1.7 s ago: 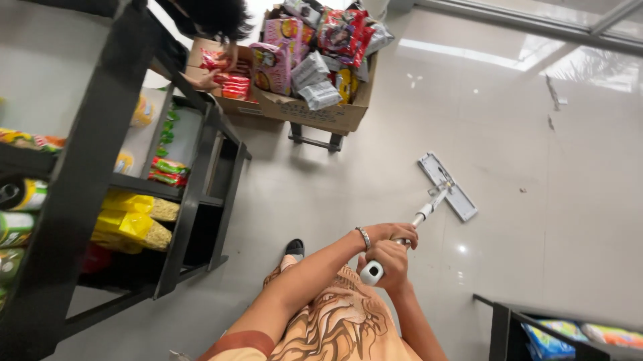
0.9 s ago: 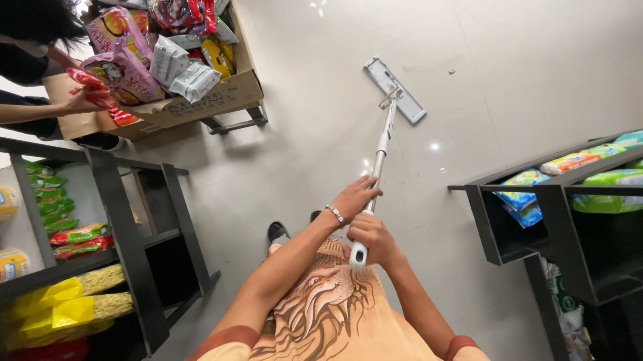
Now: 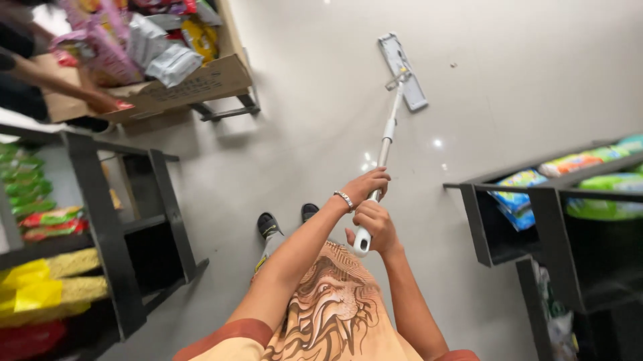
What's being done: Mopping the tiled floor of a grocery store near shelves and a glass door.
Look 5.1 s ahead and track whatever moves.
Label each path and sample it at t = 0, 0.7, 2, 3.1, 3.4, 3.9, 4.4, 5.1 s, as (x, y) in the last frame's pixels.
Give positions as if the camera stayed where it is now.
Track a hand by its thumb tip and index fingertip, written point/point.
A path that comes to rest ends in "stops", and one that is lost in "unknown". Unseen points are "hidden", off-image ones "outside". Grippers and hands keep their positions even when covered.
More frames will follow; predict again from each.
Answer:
flat mop with steel and white handle: (390, 129) (376, 189) (427, 186) (509, 249) (557, 212) (509, 217) (525, 131) (462, 228)
left hand: (379, 194)/(379, 193) (369, 235)/(374, 233) (418, 220)/(423, 215) outside outside/(471, 359) (462, 328)/(473, 315) (439, 346)/(449, 334) outside
right hand: (347, 229)/(359, 224) (340, 292)/(347, 286) (397, 276)/(410, 268) outside (474, 349)/(448, 355) (441, 291)/(428, 292) (440, 320)/(408, 319) outside

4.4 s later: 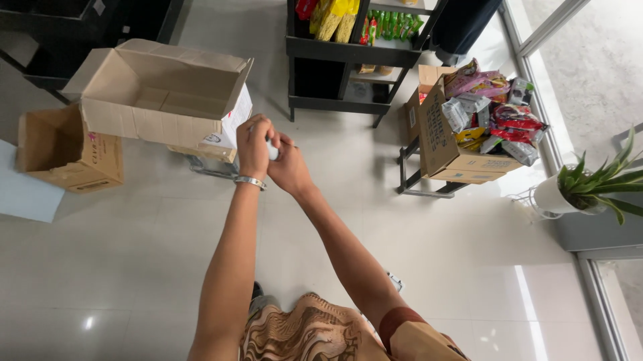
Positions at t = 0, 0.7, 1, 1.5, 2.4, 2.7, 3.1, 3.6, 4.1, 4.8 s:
flat mop with steel and white handle: (393, 282) (290, 261) (324, 265) (384, 260) (454, 235) (475, 238) (498, 278) (544, 346) outside outside
left hand: (267, 122)/(267, 138) (163, 166)/(168, 177) (228, 181)/(229, 190) (321, 150)/(322, 167) (420, 134)/(418, 141) (446, 149)/(441, 157) (448, 196)/(442, 204) (477, 265)/(474, 272) (488, 350)/(508, 346) (441, 314)/(435, 308)
right hand: (260, 159)/(269, 140) (170, 195)/(176, 177) (227, 202)/(236, 185) (316, 182)/(323, 178) (405, 153)/(410, 154) (432, 162)/(437, 160) (441, 203)/(445, 201) (461, 269)/(467, 270) (480, 332)/(501, 341) (476, 346)/(475, 332)

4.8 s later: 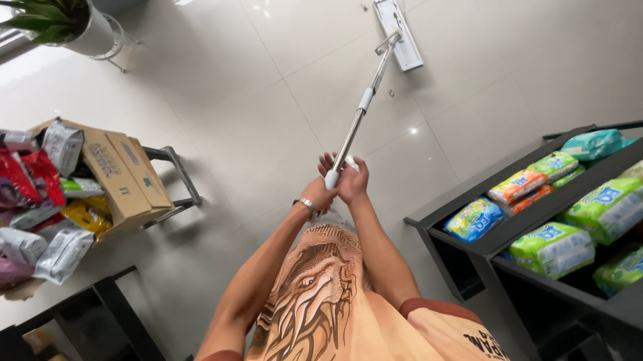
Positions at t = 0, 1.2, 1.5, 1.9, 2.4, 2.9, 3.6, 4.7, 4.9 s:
flat mop with steel and white handle: (366, 99) (360, 195) (384, 145) (358, 172) (315, 245) (381, 205) (455, 185) (499, 153) (515, 136)
left hand: (336, 191)/(331, 194) (325, 288)/(324, 291) (358, 231)/(356, 235) (318, 277)/(315, 274) outside/(244, 358) (328, 304)/(327, 296) (403, 272)/(399, 270) (452, 231)/(449, 232) (465, 209)/(462, 208)
right hand: (350, 156)/(333, 152) (327, 234)/(329, 242) (354, 189)/(356, 194) (326, 218)/(325, 226) (281, 282)/(278, 277) (350, 240)/(346, 240) (415, 221)/(410, 224) (446, 188)/(459, 188) (462, 175)/(479, 175)

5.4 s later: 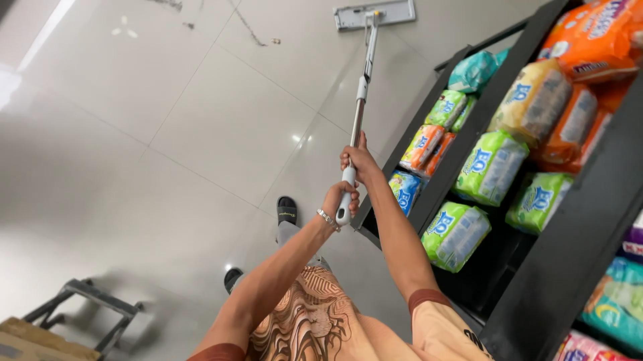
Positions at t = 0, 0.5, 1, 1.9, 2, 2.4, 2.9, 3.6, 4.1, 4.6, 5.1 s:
flat mop with steel and white handle: (363, 88) (296, 96) (248, 241) (143, 314) (129, 299) (68, 232) outside outside outside outside outside
left hand: (352, 188)/(355, 184) (312, 213)/(310, 213) outside/(276, 356) outside outside (148, 330)/(119, 308) (20, 304)/outside outside outside outside outside
right hand: (343, 151)/(363, 131) (305, 156)/(291, 149) (256, 276)/(268, 282) (185, 322)/(199, 322) (173, 308)/(187, 308) (127, 252)/(136, 257) (38, 212)/(47, 217) outside outside outside outside

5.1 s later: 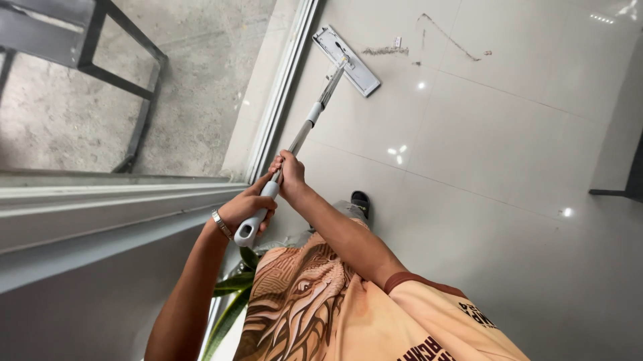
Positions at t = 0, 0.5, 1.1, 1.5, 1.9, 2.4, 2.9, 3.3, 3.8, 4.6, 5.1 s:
flat mop with steel and white handle: (314, 113) (312, 122) (352, 53) outside outside outside outside outside outside outside outside
left hand: (272, 206)/(273, 170) (278, 223)/(278, 190) (337, 147)/(327, 118) (353, 86)/(342, 59) (362, 42)/(352, 22) outside outside outside outside outside outside
right hand: (281, 151)/(283, 159) (285, 170)/(287, 175) (333, 103)/(334, 111) (347, 54)/(347, 60) (359, 16)/(358, 24) outside outside outside outside outside outside

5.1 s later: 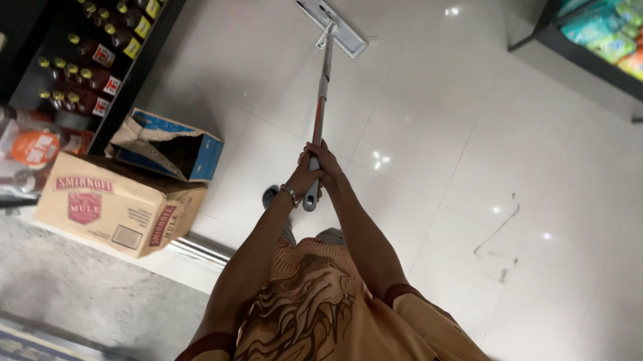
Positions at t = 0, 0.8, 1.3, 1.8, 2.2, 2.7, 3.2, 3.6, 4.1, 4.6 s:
flat mop with steel and white handle: (323, 90) (270, 125) (251, 60) (257, 13) (272, 55) (342, 107) (478, 177) (581, 251) outside outside
left hand: (323, 176)/(312, 148) (281, 230)/(260, 196) (237, 158)/(235, 139) (223, 92)/(221, 85) (267, 95)/(263, 106) (319, 158)/(314, 158) (422, 216)/(417, 213) (514, 270)/(511, 268) (590, 330)/(590, 330) outside
right hand: (308, 144)/(311, 144) (266, 192)/(266, 185) (232, 119)/(246, 118) (232, 74)/(234, 83) (235, 120)/(241, 124) (291, 188)/(298, 186) (402, 245)/(404, 244) (525, 294)/(523, 292) (618, 348)/(611, 346) outside

